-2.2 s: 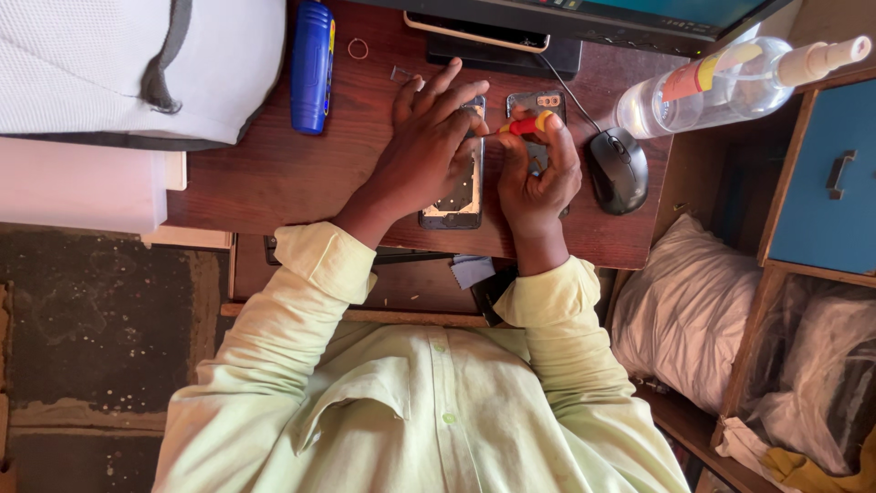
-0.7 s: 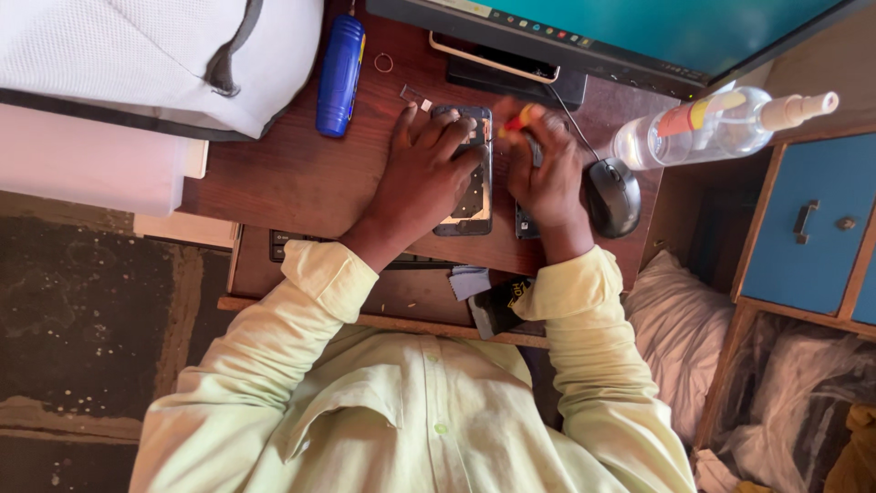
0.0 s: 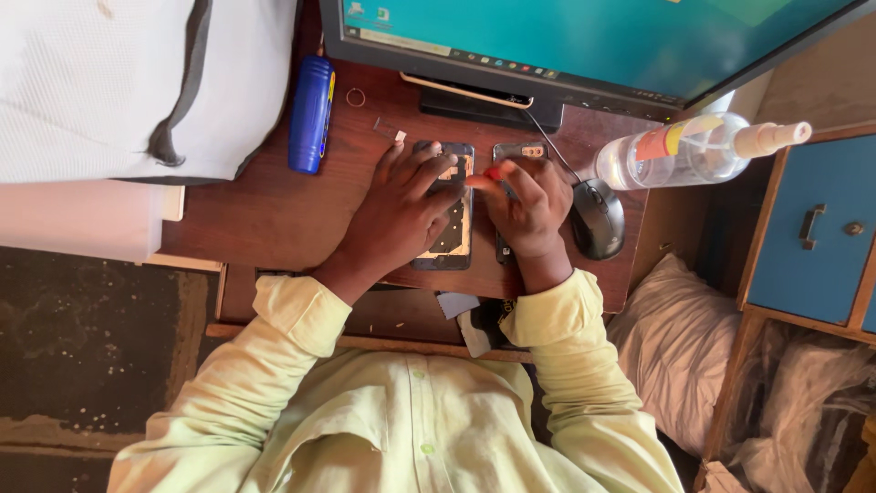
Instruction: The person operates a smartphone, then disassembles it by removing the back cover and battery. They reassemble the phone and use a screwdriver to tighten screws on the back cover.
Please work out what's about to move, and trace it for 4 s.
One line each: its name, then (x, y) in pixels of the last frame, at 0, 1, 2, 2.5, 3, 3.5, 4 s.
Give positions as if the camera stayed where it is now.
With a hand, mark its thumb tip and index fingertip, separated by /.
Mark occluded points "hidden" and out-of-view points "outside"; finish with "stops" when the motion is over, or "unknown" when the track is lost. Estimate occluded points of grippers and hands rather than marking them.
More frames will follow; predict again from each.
red and yellow screwdriver: (493, 174) (490, 177) (491, 180) (494, 179) (505, 182) (616, 225) (613, 228)
left hand: (440, 210)/(458, 187) (445, 220)/(467, 197) (445, 220)/(466, 197) (445, 222)/(466, 196) (443, 221)/(465, 200) (497, 214)/(495, 208) (497, 188)/(496, 188)
right hand: (471, 172)/(508, 158) (482, 182)/(505, 166) (481, 177)/(511, 169) (483, 183)/(513, 172) (503, 182)/(529, 177) (608, 230)/(656, 234) (600, 230)/(645, 229)

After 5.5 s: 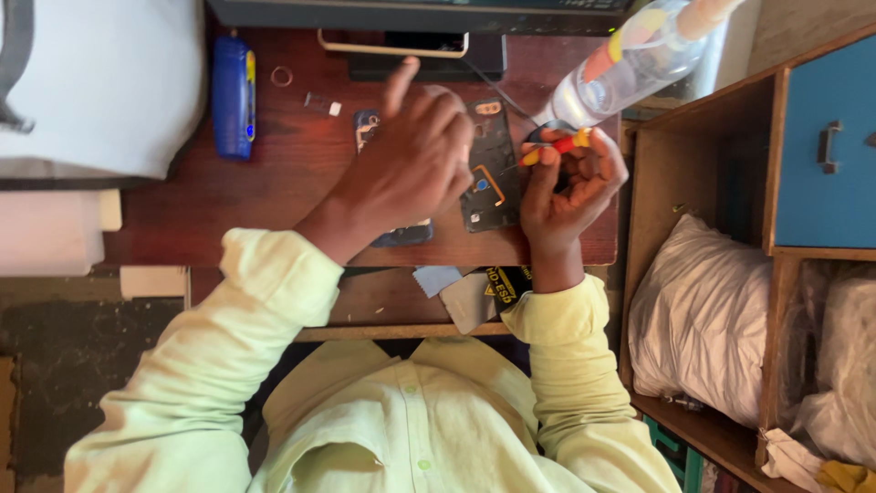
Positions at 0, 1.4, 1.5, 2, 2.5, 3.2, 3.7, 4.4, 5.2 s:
red and yellow screwdriver: (556, 148) (441, 223) (446, 229) (439, 222) (396, 216) (391, 219) (401, 210) (398, 213) (402, 226)
left hand: (462, 153)/(452, 141) (404, 248)/(398, 240) (411, 250)/(404, 245) (390, 264)/(407, 235) (380, 265)/(392, 229) (379, 265)/(387, 234) (385, 263)/(395, 225) (386, 257)/(392, 224) (390, 249)/(385, 221)
right hand: (550, 149)/(593, 133) (436, 237)/(466, 214) (443, 242)/(477, 216) (427, 236)/(462, 210) (387, 227)/(406, 201) (382, 233)/(399, 206) (394, 222)/(410, 195) (389, 224)/(408, 203) (392, 240)/(406, 216)

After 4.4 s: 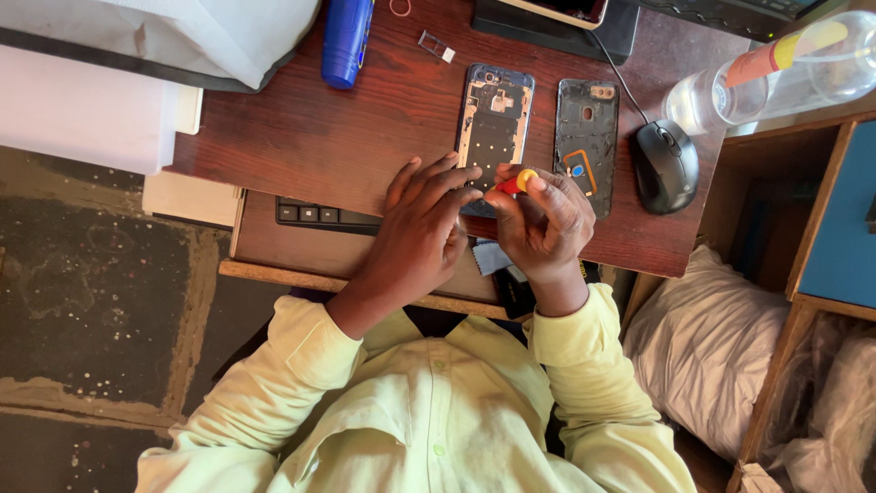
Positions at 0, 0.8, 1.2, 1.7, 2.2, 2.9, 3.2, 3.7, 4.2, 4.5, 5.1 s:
red and yellow screwdriver: (509, 185) (513, 201) (505, 196) (507, 201) (503, 197) (506, 193) (510, 195) (570, 192) (591, 207) (557, 197) (524, 192)
left hand: (455, 226)/(474, 193) (464, 219)/(469, 188) (472, 220)/(470, 189) (473, 219)/(468, 188) (472, 218)/(468, 187) (471, 217)/(467, 178) (472, 218)/(467, 174) (472, 210)/(470, 196) (474, 203)/(466, 176) (478, 212)/(472, 188) (494, 221)/(472, 174)
right hand: (486, 194)/(535, 178) (486, 211)/(534, 192) (491, 207)/(527, 186) (479, 225)/(530, 192) (490, 204)/(528, 181) (501, 212)/(530, 178) (502, 212)/(539, 180) (584, 204)/(629, 189) (601, 216)/(639, 207) (566, 206)/(601, 187) (526, 207)/(556, 180)

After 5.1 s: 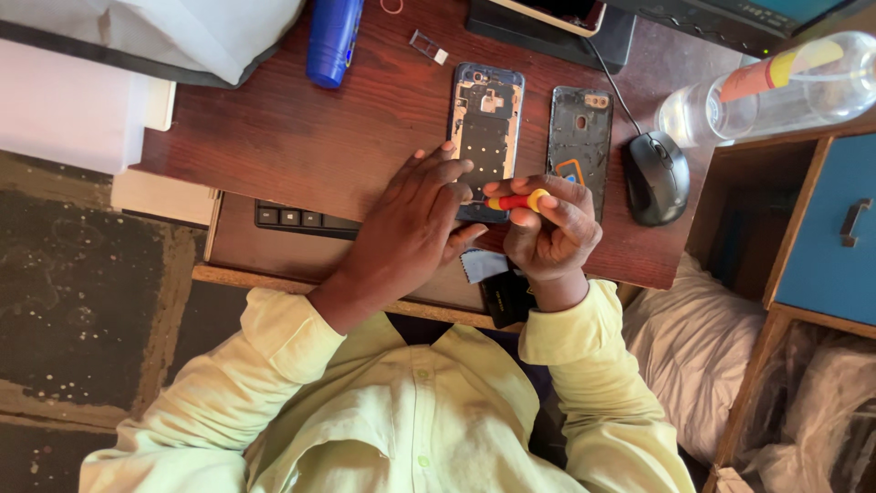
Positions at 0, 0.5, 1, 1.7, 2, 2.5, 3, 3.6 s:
red and yellow screwdriver: (515, 203) (515, 202) (503, 206) (498, 199) (496, 203) (579, 194) (557, 212) (667, 207)
left hand: (482, 229)/(461, 180) (480, 228)/(460, 191) (479, 228)/(458, 191) (480, 225)/(460, 183) (478, 225)/(459, 184) (463, 211)/(453, 194) (459, 204)/(455, 198) (396, 116)/(392, 106)
right hand: (515, 218)/(547, 192) (518, 217)/(546, 190) (478, 235)/(529, 204) (492, 218)/(527, 190) (495, 212)/(527, 187) (582, 205)/(630, 187) (554, 224)/(603, 212) (664, 207)/(714, 212)

